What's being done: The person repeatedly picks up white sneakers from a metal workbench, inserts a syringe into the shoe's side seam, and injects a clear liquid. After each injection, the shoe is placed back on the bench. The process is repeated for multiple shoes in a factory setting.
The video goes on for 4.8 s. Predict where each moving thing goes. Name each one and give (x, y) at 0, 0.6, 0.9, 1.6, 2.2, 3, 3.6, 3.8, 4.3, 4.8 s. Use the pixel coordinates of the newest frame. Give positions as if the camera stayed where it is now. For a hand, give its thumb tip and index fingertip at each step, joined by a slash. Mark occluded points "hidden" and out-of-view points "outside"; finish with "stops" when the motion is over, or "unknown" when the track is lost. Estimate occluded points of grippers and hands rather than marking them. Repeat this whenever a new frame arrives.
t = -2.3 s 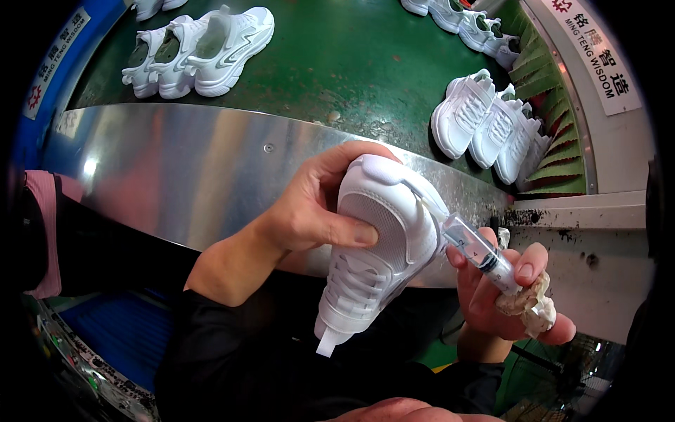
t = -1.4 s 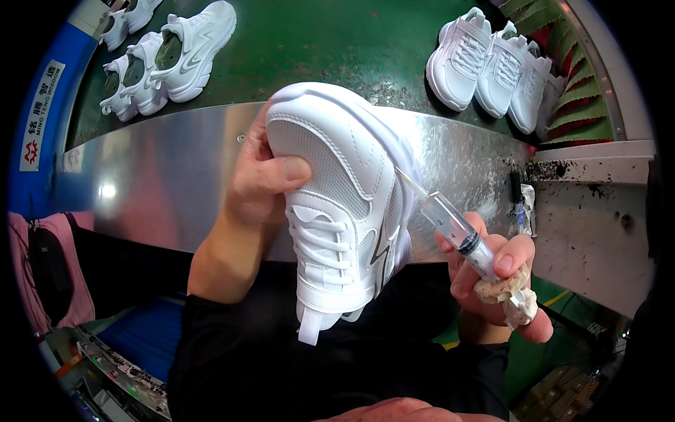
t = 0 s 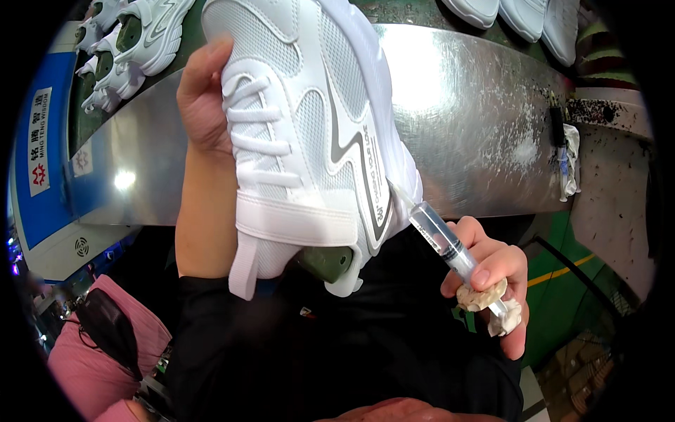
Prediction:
clear syringe with padded plunger: (450, 251) (444, 267) (440, 262) (411, 239) (404, 242) (388, 275) (428, 332) (458, 354) (489, 350) (470, 333)
white sneaker: (311, 137) (309, 140) (293, 140) (265, 159) (283, 194) (300, 196) (311, 199) (331, 206) (373, 193) (380, 174)
left hand: (218, 45)/(249, 33) (207, 35)/(272, 12) (199, 53)/(247, 37) (165, 184)/(176, 154) (233, 274)/(245, 228) (297, 306)/(318, 236) (319, 295)/(361, 262) (356, 294)/(393, 262) (424, 265)/(455, 229) (442, 254)/(469, 229)
right hand: (516, 362)/(474, 282) (496, 362)/(459, 292) (479, 359)/(452, 287) (427, 348)/(418, 267) (411, 350)/(406, 270) (404, 378)/(397, 311) outside/(433, 370) outside/(455, 391) outside/(472, 384) (420, 380)/(443, 359)

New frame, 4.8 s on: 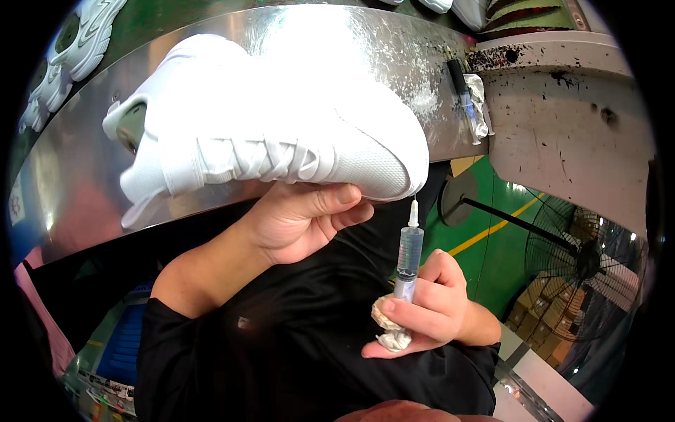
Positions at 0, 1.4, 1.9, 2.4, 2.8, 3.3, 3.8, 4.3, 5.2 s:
clear syringe with padded plunger: (407, 272) (373, 183) (324, 176) (316, 179) (442, 92) (415, 101) (409, 98) (402, 106) (417, 133)
white sneaker: (269, 127) (237, 162) (230, 161) (230, 162) (247, 163) (186, 118) outside stops
white sneaker: (86, 37) (86, 37) (86, 37) (86, 37) (86, 37) (86, 37) (86, 37) (86, 37) (170, 77)
left hand: (346, 191)/(369, 163) (270, 250)/(297, 213) (240, 244)/(265, 205) (239, 247)/(264, 208) (295, 256)/(315, 219) (151, 233)/(171, 179) outside (88, 60)/(71, 56) (106, 110)/(104, 72)
right hand: (373, 338)/(386, 305) (517, 284)/(405, 187) (490, 295)/(337, 186) (477, 304)/(331, 188) (531, 239)/(463, 103) (384, 154)/(410, 97) (377, 155)/(406, 99) (370, 160)/(401, 103) (382, 181)/(411, 125)

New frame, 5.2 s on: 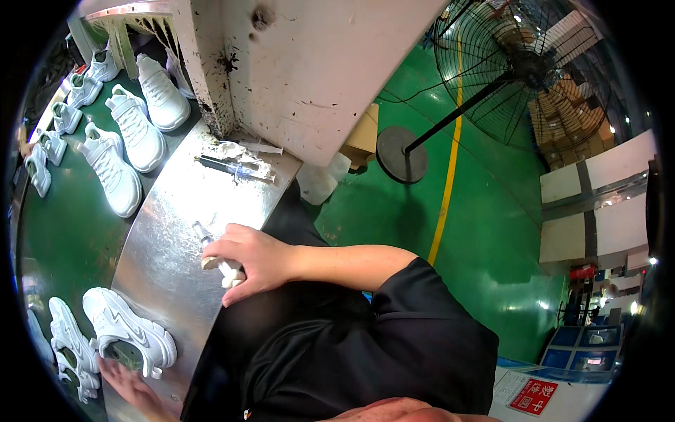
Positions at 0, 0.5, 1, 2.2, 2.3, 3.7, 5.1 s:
clear syringe with padded plunger: (214, 253) (226, 272) (121, 315) (111, 344) (116, 339) (186, 334) (201, 339)
white sneaker: (129, 329) (130, 324) (133, 352) (132, 361) (132, 359) (145, 343) (183, 367)
left hand: (120, 371)/(102, 354) (85, 310)/(89, 295) (115, 361)/(86, 329) (122, 371)/(85, 337) (121, 370)/(85, 336) (95, 345)/(96, 321) (162, 414)/(161, 404)
right hand: (227, 302)/(205, 256) (241, 311)/(212, 263) (138, 336)/(107, 326) (105, 381)/(95, 352) (115, 373)/(101, 348) (236, 357)/(187, 342) (258, 375)/(209, 349)

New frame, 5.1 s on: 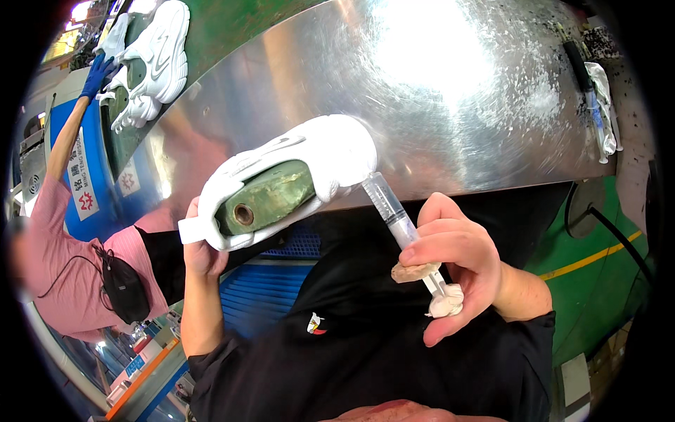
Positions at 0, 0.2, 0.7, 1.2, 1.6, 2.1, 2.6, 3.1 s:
clear syringe with padded plunger: (399, 222) (397, 234) (392, 244) (399, 237) (388, 259) (439, 337) (498, 365) (483, 343)
white sneaker: (285, 179) (285, 184) (279, 186) (300, 198) (307, 189) (323, 184) (362, 175) (359, 156)
left hand: (199, 211)/(209, 196) (204, 219)/(210, 203) (208, 231)/(217, 204) (272, 287)/(284, 224) (305, 293)/(327, 229) (350, 292)/(385, 243) (424, 270)/(462, 210) (437, 245)/(473, 209)
right hand: (423, 344)/(408, 260) (418, 348)/(404, 272) (411, 353)/(397, 282) (412, 355)/(401, 280) (403, 376)/(390, 302) outside/(431, 386) outside/(470, 409) (430, 392)/(447, 373)

